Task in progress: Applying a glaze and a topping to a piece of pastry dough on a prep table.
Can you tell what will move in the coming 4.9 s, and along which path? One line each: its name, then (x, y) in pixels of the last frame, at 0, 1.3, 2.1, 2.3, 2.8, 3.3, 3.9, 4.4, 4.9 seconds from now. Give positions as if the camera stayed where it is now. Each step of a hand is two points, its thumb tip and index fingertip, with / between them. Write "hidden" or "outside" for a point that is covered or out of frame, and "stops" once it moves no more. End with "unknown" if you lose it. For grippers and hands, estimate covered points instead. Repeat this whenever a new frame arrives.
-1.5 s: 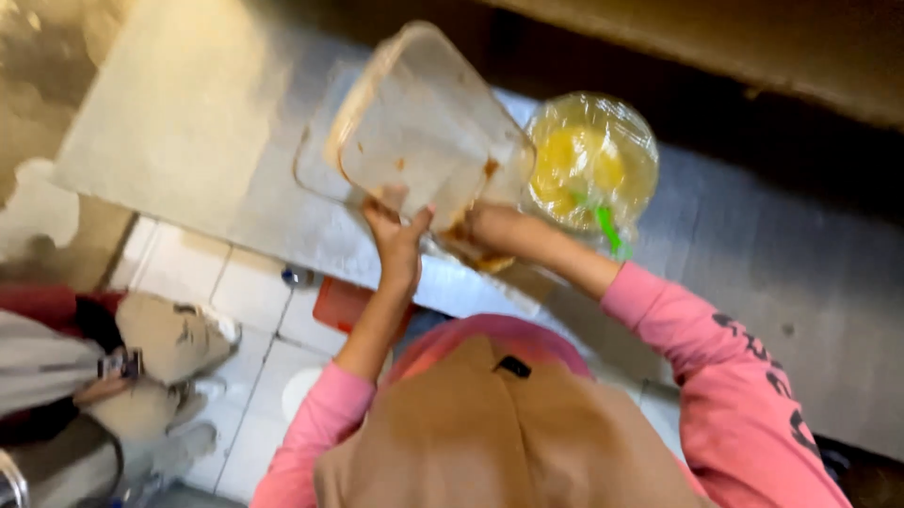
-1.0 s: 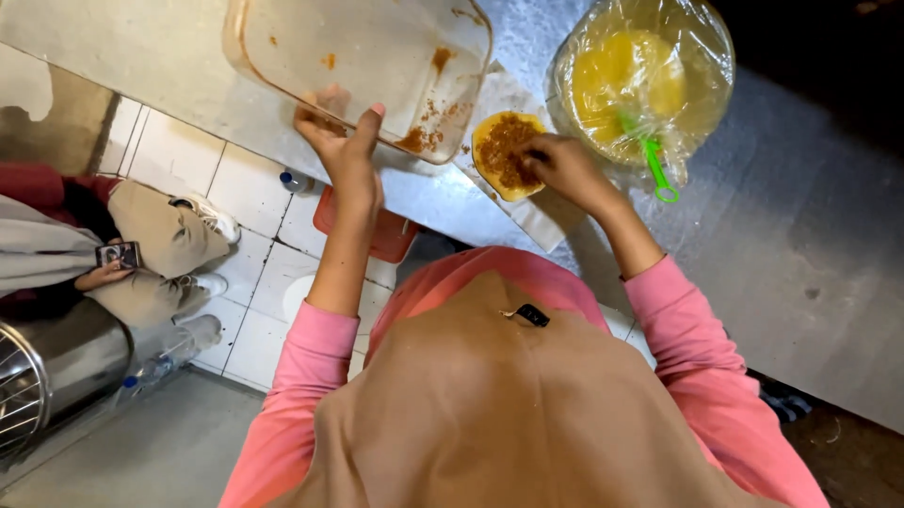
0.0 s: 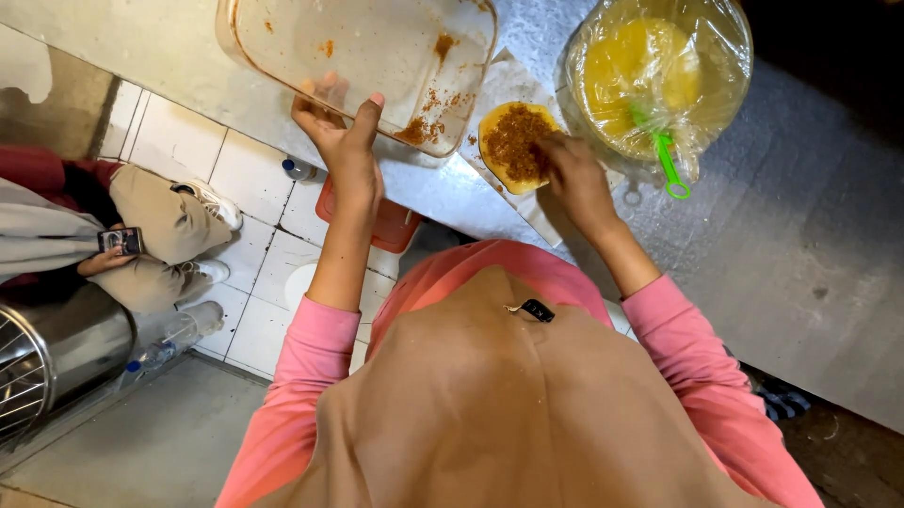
clear rectangular plastic container: (366, 54) (364, 53) (366, 50) (366, 50) (367, 51) (371, 50) (372, 48) (400, 49) (442, 67)
left hand: (372, 106)/(315, 84) (368, 105)/(311, 83) (371, 104)/(315, 79) (371, 105)/(315, 79) (373, 108)/(316, 81) (375, 108)/(322, 82) (376, 109)/(320, 79) (411, 113)/(333, 81) (454, 179)/(431, 144)
right hand: (548, 170)/(536, 141) (527, 184)/(524, 146) (527, 197)/(539, 156) (528, 189)/(540, 146) (524, 191)/(529, 153) (526, 175)/(544, 133) (519, 155)/(542, 118) (512, 150)/(511, 109) (491, 107)/(500, 55)

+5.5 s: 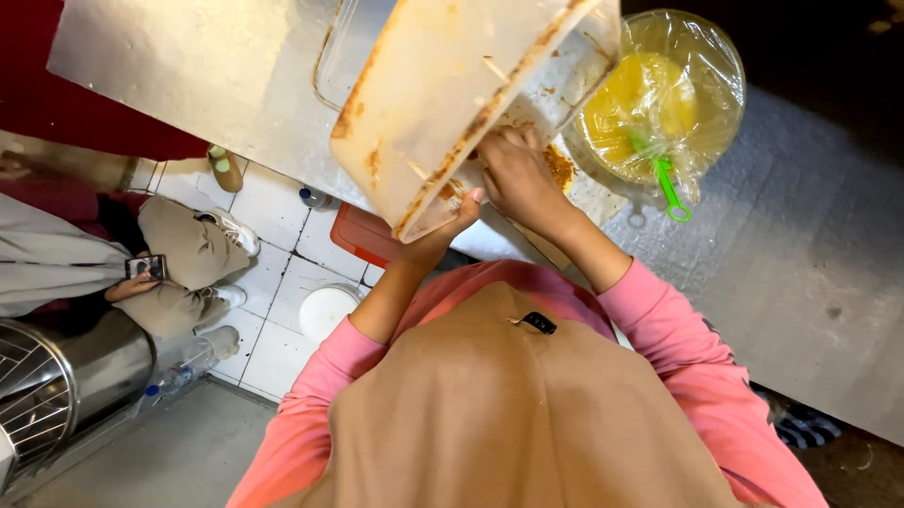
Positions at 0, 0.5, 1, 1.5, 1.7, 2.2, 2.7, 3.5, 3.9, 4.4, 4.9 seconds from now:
clear rectangular plastic container: (469, 99) (464, 95) (416, 85) (398, 91) (399, 96) (403, 94) (403, 91) (415, 95) (422, 92) stops
left hand: (490, 211)/(450, 166) (489, 202)/(444, 165) (445, 149)/(361, 126) (423, 146)/(348, 133) (421, 147)/(347, 134) (425, 145)/(351, 130) (424, 142)/(353, 127) (431, 145)/(360, 125) (434, 151)/(373, 123) (437, 144)/(366, 125) (437, 142)/(366, 122)
right hand: (489, 168)/(475, 151) (468, 181)/(454, 166) (473, 183)/(461, 176) (533, 177)/(526, 170) (537, 178)/(527, 171) (521, 183)/(519, 166) (527, 187)/(528, 156) (531, 251)/(525, 210) (529, 245)/(534, 202) (538, 192)/(550, 154) (560, 219)/(578, 178)

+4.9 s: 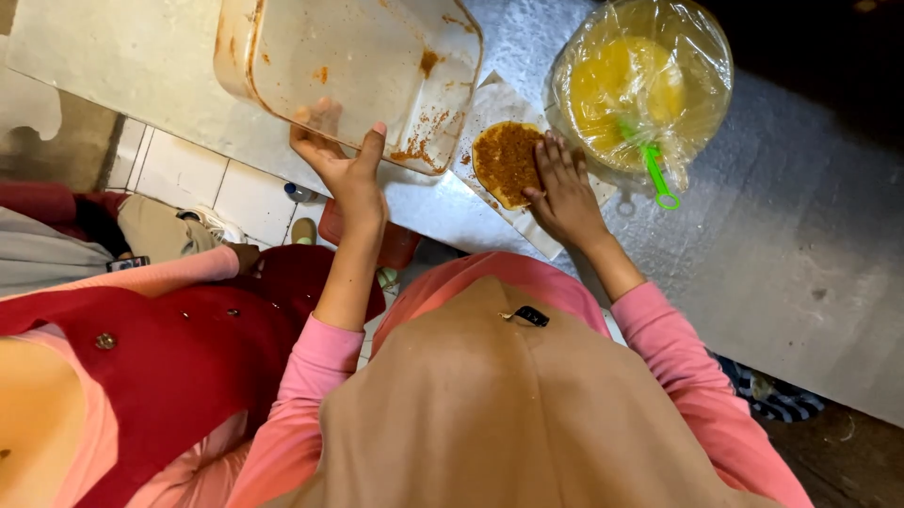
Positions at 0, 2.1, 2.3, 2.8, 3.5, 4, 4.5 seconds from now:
clear rectangular plastic container: (353, 69) (404, 55) (413, 50) (416, 40) (381, 59) (375, 58) (371, 52)
left hand: (382, 126)/(302, 115) (441, 170)/(392, 132) (447, 162)/(392, 126) (438, 143)/(331, 103) (417, 134)/(325, 107) (409, 127)/(315, 104) (405, 141)/(326, 124)
right hand: (523, 189)/(535, 144) (425, 135)/(408, 121) (424, 133)/(416, 128) (466, 151)/(459, 145) (491, 190)/(496, 144) (476, 174)/(487, 126) (484, 192)/(491, 141)

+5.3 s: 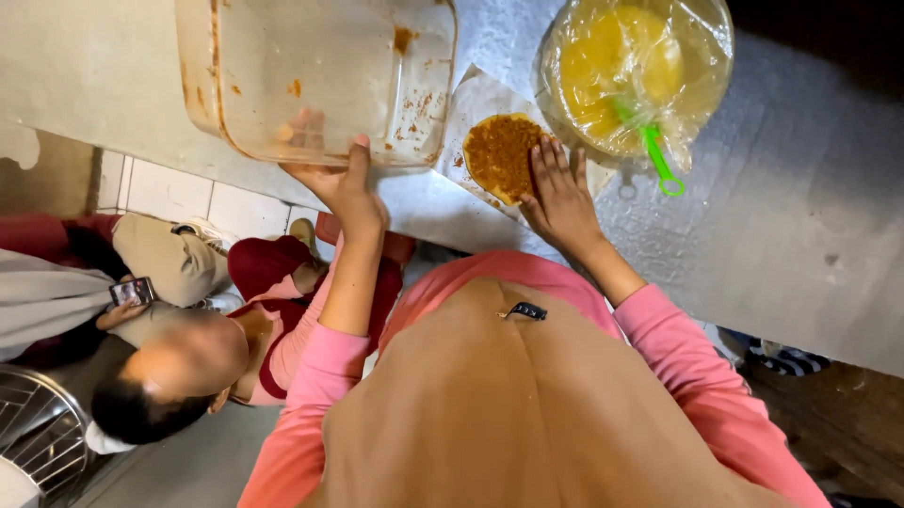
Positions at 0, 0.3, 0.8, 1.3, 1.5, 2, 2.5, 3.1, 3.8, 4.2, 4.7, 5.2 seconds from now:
clear rectangular plastic container: (325, 73) (321, 76) (321, 78) (313, 78) (311, 81) (373, 47) (417, 15) (416, 9) outside outside stops
clear plastic container lid: (209, 71) (209, 71) (209, 71) (209, 71) (209, 71) (209, 71) (209, 71) (209, 71) (322, 77) (322, 32) (323, 51) (386, 19)
plastic-wrapped bowl of yellow glaze: (637, 68) (637, 68) (637, 68) (637, 68) (637, 68) (637, 68) (637, 68) (637, 68) (637, 68) (637, 68) (637, 68) (597, 100)
left hand: (364, 137)/(277, 135) (365, 139)/(276, 136) (363, 139)/(272, 135) (353, 136)/(279, 121) (350, 138)/(276, 119) (331, 63)/(330, 55) (344, 35)/(344, 38) (311, 97)/(284, 113) (299, 73)/(296, 78) (400, 6)/outside (461, 46)/(456, 26) (501, 95)/(505, 82)
right hand: (517, 196)/(531, 147) (491, 164)/(502, 115) (466, 153)/(476, 111) (491, 188)/(496, 136) (486, 199)/(492, 146) (496, 190)/(489, 145) (531, 207)/(513, 172) (519, 189)/(504, 168) (456, 108)/(451, 94) (492, 107)/(484, 98) (713, 96)/(710, 89) (652, 112)/(655, 117)

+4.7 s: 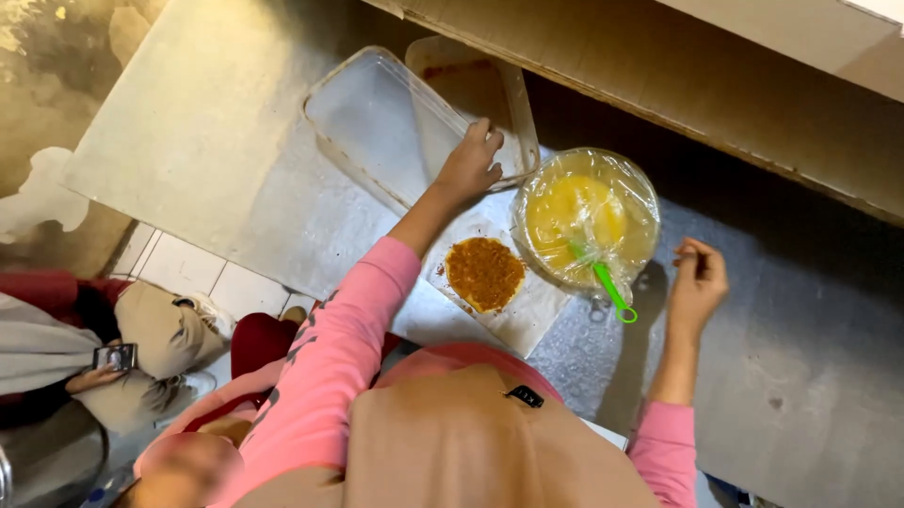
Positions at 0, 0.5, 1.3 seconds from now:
clear rectangular plastic container: (473, 110) (473, 110) (472, 129)
clear plastic container lid: (403, 134) (458, 120) (469, 121)
plastic-wrapped bowl of yellow glaze: (586, 219) (595, 224) (634, 231)
left hand: (496, 163)/(496, 149) (520, 204)/(525, 196) (440, 165)/(410, 126)
right hand: (687, 248)/(684, 241) (639, 253)/(641, 259) (679, 275)/(668, 286)

